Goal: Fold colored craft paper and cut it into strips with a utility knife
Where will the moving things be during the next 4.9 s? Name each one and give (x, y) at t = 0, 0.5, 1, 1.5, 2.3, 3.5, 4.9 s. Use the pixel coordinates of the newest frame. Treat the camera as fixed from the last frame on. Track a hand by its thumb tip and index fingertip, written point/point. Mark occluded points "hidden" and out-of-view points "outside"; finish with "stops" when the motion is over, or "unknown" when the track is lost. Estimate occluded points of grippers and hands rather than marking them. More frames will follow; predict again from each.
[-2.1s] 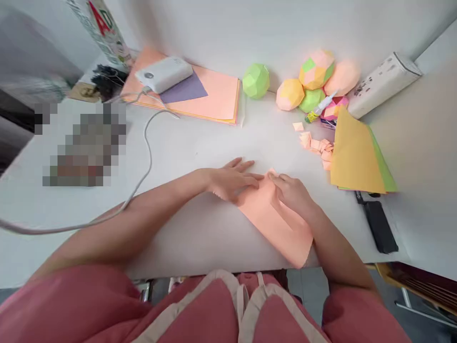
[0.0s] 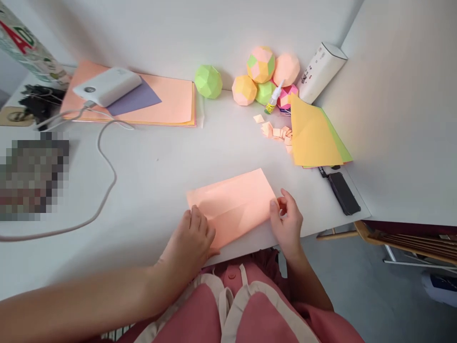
left hand: (213, 246)/(207, 230) (225, 239)/(223, 216) (255, 199)/(256, 194) (253, 202)/(257, 186) (252, 202)/(258, 185) (261, 224)/(263, 190) (261, 223)/(264, 190)
right hand: (273, 203)/(279, 190) (271, 209)/(263, 199) (270, 209)/(262, 198) (270, 210)/(266, 192) (270, 208)/(265, 200) (275, 213)/(291, 195) (275, 223)/(270, 208)

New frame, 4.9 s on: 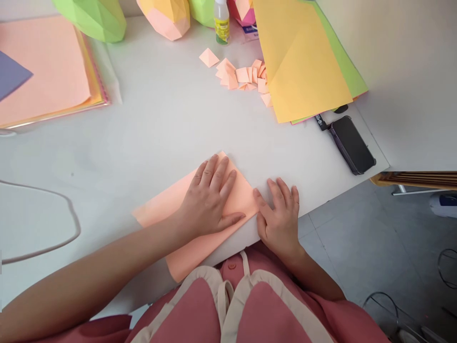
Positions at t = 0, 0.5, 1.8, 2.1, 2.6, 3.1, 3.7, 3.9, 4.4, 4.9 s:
folded peach paper sheet: (196, 217) (198, 216) (197, 218) (195, 210) (198, 203) (201, 196) (203, 195) (201, 197) stops
left hand: (244, 213)/(240, 172) (244, 214)/(237, 172) (244, 213)/(237, 173) (241, 211)/(238, 172) (200, 219)/(204, 193) (199, 214)/(194, 187) (206, 225)/(197, 193) (208, 230)/(198, 193) (210, 231)/(198, 193) (195, 237)/(188, 203)
right hand: (263, 208)/(253, 192) (262, 213)/(258, 202) (272, 213)/(265, 208) (252, 202)/(240, 186) (240, 191)/(234, 180) (220, 192)/(207, 171) (220, 193)/(206, 170) unknown

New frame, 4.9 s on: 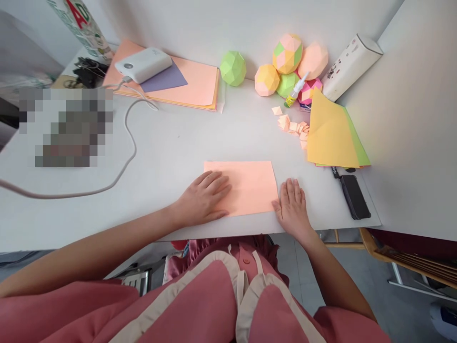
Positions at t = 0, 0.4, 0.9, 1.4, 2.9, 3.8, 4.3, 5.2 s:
folded peach paper sheet: (241, 188) (244, 173) (243, 172) (243, 171) (242, 169) (247, 175) (235, 176) (229, 166)
left hand: (228, 212)/(230, 188) (219, 190)/(229, 168) (210, 188)/(227, 169) (210, 187)/(225, 170) (207, 185)/(222, 169) (213, 192)/(223, 172) (220, 191)/(222, 172) (220, 189)/(216, 171)
right hand: (275, 201)/(282, 181) (234, 207)/(228, 200) (224, 198)/(220, 194) (270, 207)/(264, 202) (246, 197)/(239, 196) (278, 183)/(276, 169) (245, 179)/(243, 162) (331, 167)/(338, 160)

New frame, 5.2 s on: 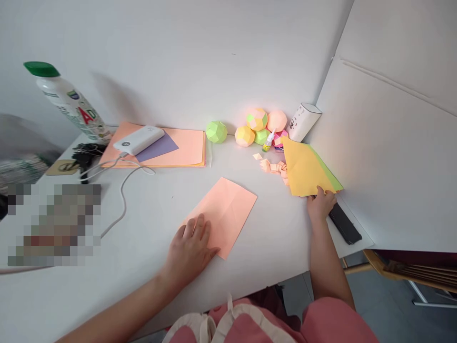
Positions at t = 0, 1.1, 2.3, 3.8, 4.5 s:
folded peach paper sheet: (221, 215) (227, 216) (209, 213) (205, 213) (213, 217)
black and yellow utility knife: hidden hidden (344, 208) (271, 193) (277, 201)
left hand: (215, 242)/(209, 223) (206, 230)/(211, 215) (199, 219)/(195, 216) (181, 210)/(189, 198) (184, 224)/(194, 208)
right hand: (311, 196)/(315, 188) (320, 185)/(321, 186) (360, 205)/(357, 203) (270, 197)/(274, 192) (226, 242)/(220, 224)

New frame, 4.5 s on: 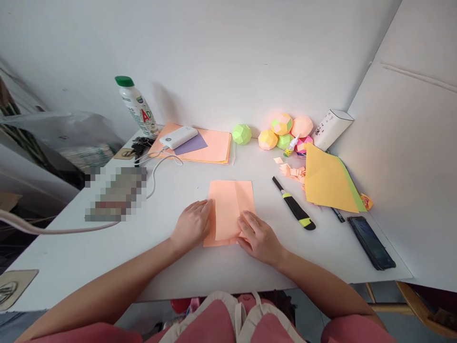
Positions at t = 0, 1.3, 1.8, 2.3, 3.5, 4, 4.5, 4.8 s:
folded peach paper sheet: (231, 212) (220, 218) (209, 222) (210, 221) (210, 217) (211, 217) (211, 217) (214, 221)
black and yellow utility knife: (295, 206) (295, 206) (295, 206) (295, 206) (281, 235) (274, 252) (281, 255) (281, 266)
left hand: (204, 214)/(215, 201) (219, 215)/(214, 218) (242, 205)/(238, 191) (244, 196)/(240, 187) (238, 192)/(242, 191) (237, 193)/(241, 192) (245, 202)/(246, 195) (253, 215)/(249, 200)
right hand: (240, 237)/(236, 219) (257, 221)/(247, 214) (241, 235)/(239, 219) (243, 237)/(245, 212) (297, 248)/(289, 234) (292, 265)/(280, 253) (294, 272)/(285, 259) (294, 285)/(283, 271)

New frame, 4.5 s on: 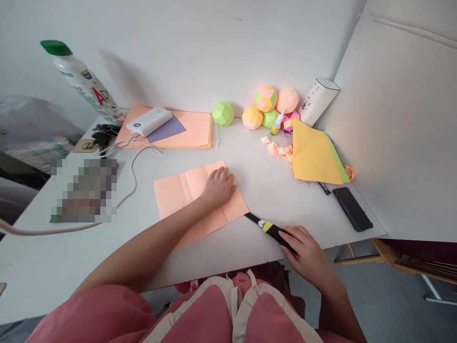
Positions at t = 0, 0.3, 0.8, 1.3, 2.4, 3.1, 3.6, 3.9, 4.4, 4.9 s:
folded peach paper sheet: (200, 203) (204, 207) (202, 205) (203, 205) (205, 204) (205, 207) stops
black and yellow utility knife: (271, 231) (272, 241) (273, 242) (273, 240) (267, 220) (262, 213) (259, 206) (253, 195) (250, 189) (244, 178)
left hand: (235, 185)/(235, 178) (243, 197)/(238, 183) (245, 201)/(238, 184) (245, 200)/(239, 183) (244, 197)/(239, 183) (239, 192)/(233, 174) (242, 199)/(234, 175) stops
right hand: (285, 244)/(276, 234) (284, 255)/(274, 245) (286, 258)/(276, 249) (286, 254)/(276, 246) (276, 232)/(268, 224) (272, 225)/(265, 217) (268, 216)/(261, 208) (261, 206)/(256, 199) (255, 197)/(252, 193) (252, 190)/(249, 189)

